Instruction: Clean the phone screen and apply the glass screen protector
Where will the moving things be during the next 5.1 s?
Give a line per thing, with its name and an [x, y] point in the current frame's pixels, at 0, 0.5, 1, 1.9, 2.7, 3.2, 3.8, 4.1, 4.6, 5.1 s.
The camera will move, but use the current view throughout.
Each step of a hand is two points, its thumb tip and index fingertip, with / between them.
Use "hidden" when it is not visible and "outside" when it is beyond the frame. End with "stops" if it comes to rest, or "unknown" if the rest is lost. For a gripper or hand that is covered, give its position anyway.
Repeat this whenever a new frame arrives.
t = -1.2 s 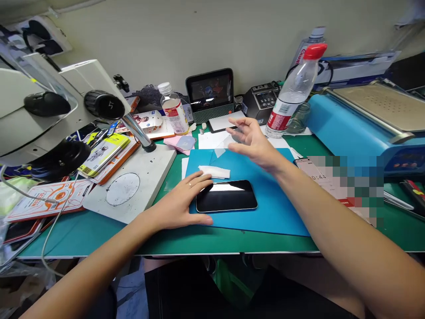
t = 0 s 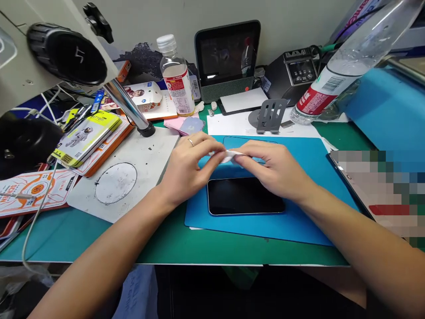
white cleaning wipe: [230, 157] [231, 153] [219, 184] [216, 197] [231, 204] [217, 196] [263, 194] [221, 198] [222, 199] [209, 198]
left hand: [223, 150]/[225, 153] [219, 154]/[222, 156] [197, 156]/[204, 155] [208, 160]/[221, 159] [209, 162]/[216, 168] [210, 160]/[222, 159] [213, 163]/[222, 166] [211, 157]/[220, 161] [213, 161]/[225, 166] [210, 156]/[218, 167]
right hand: [235, 158]/[225, 161] [243, 154]/[229, 149] [232, 189]/[219, 187] [185, 239]/[203, 183] [203, 255]/[220, 194] [170, 249]/[203, 182] [218, 226]/[250, 178] [180, 243]/[210, 183] [190, 254]/[208, 189] [204, 222]/[201, 188]

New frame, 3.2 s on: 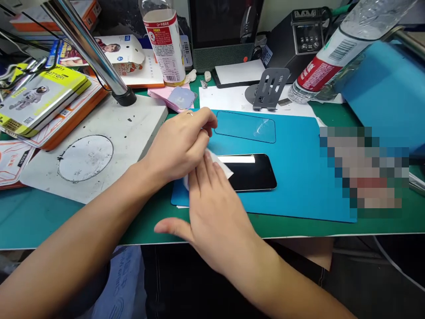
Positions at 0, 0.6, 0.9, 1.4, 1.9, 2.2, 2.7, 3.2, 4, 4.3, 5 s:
white cleaning wipe: [209, 171] [257, 169] [212, 173] [214, 175] [199, 174] [201, 173] [198, 172] [206, 175] [223, 168] [218, 175] [219, 168]
left hand: [202, 132]/[216, 131] [207, 135]/[217, 139] [204, 126]/[215, 131] [207, 128]/[221, 135] [203, 124]/[212, 139] [207, 126]/[214, 140] [206, 131]/[219, 136] [203, 141]/[220, 136] [211, 140]/[223, 142] [207, 139]/[220, 140] [220, 137]/[220, 106]
right hand: [155, 228]/[194, 159] [210, 203]/[244, 155] [167, 221]/[202, 159] [178, 232]/[199, 165] [195, 199]/[192, 165] [203, 193]/[198, 172] [200, 190]/[199, 172] [211, 190]/[205, 181] [195, 224]/[211, 172] [196, 237]/[208, 178] [180, 219]/[206, 160]

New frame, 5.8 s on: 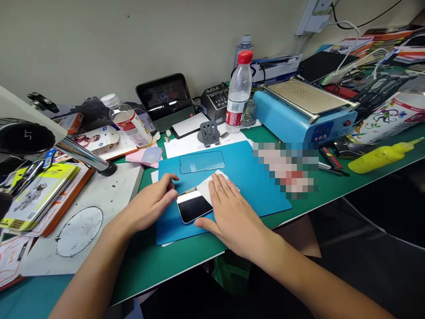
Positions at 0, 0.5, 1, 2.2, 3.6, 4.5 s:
white cleaning wipe: [212, 187] [189, 199] [187, 209] [223, 205] [180, 210] [187, 210]
left hand: [181, 192]/[178, 182] [173, 180]/[169, 187] [172, 173]/[170, 185] [172, 176]/[160, 188] [175, 177]/[171, 189] [176, 181]/[178, 189]
right hand: [192, 223]/[209, 180] [163, 250]/[176, 198] [173, 252]/[176, 204] [218, 251]/[215, 200] [172, 274]/[173, 207] [180, 264]/[184, 204]

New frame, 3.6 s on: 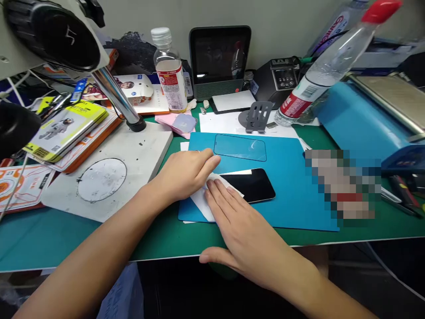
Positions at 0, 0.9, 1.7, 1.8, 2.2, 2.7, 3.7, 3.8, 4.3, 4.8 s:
white cleaning wipe: [213, 196] [221, 198] [216, 187] [215, 193] [232, 183] [241, 196] [252, 196] [252, 194] [226, 204] [294, 173]
left hand: [217, 157]/[206, 169] [219, 163]/[216, 172] [205, 152]/[204, 160] [206, 154]/[205, 161] [206, 153]/[204, 160] [209, 155]/[205, 163] [213, 158]/[209, 163] [214, 159]/[212, 164] [209, 158]/[212, 157] [216, 159]/[215, 160]
right hand: [196, 260]/[205, 190] [206, 253]/[217, 190] [189, 237]/[204, 179] [196, 248]/[205, 188] [208, 223]/[225, 174] [227, 242]/[234, 188] [237, 242]/[246, 189] [232, 236]/[245, 185] [222, 228]/[212, 204] [300, 169]/[294, 155]

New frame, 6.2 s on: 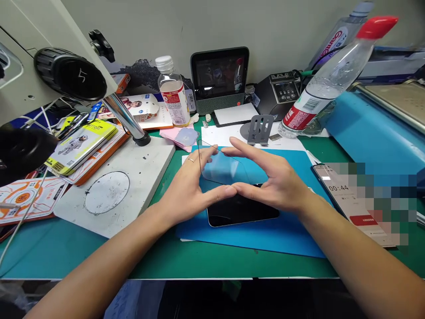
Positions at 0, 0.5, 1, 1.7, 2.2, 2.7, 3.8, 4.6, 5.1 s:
clear glass screen protector: [229, 163] [220, 160] [227, 168] [245, 165] [244, 165] [244, 167] [242, 205] [241, 182] [244, 183]
left hand: [234, 187]/[223, 147] [230, 182]/[216, 134] [229, 185]/[224, 143] [234, 196]/[221, 160] [225, 186]/[216, 156] [226, 191]/[218, 159] [224, 225]/[217, 191] [224, 200]/[216, 172] [223, 202]/[216, 167]
right hand: [229, 186]/[226, 136] [234, 199]/[237, 132] [235, 195]/[235, 135] [291, 158]/[265, 129] [286, 187]/[272, 129] [291, 155]/[267, 134] [255, 226]/[251, 169] [245, 198]/[242, 159] [249, 194]/[246, 162]

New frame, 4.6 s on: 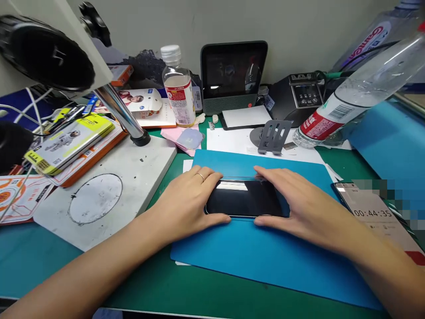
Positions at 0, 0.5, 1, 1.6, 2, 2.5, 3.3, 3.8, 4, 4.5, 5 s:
clear glass screen protector: [248, 196] [250, 198] [247, 200] [246, 197] [244, 199] [244, 198] [243, 199] stops
left hand: [228, 218]/[221, 184] [227, 221]/[221, 178] [218, 223]/[212, 182] [217, 217]/[211, 183] [217, 217]/[212, 183] stops
right hand: [254, 219]/[252, 171] [260, 216]/[256, 175] [258, 214]/[255, 178] [256, 212]/[253, 174] [261, 214]/[255, 176] [262, 213]/[254, 177] [262, 213]/[253, 184] [262, 214]/[254, 181] stops

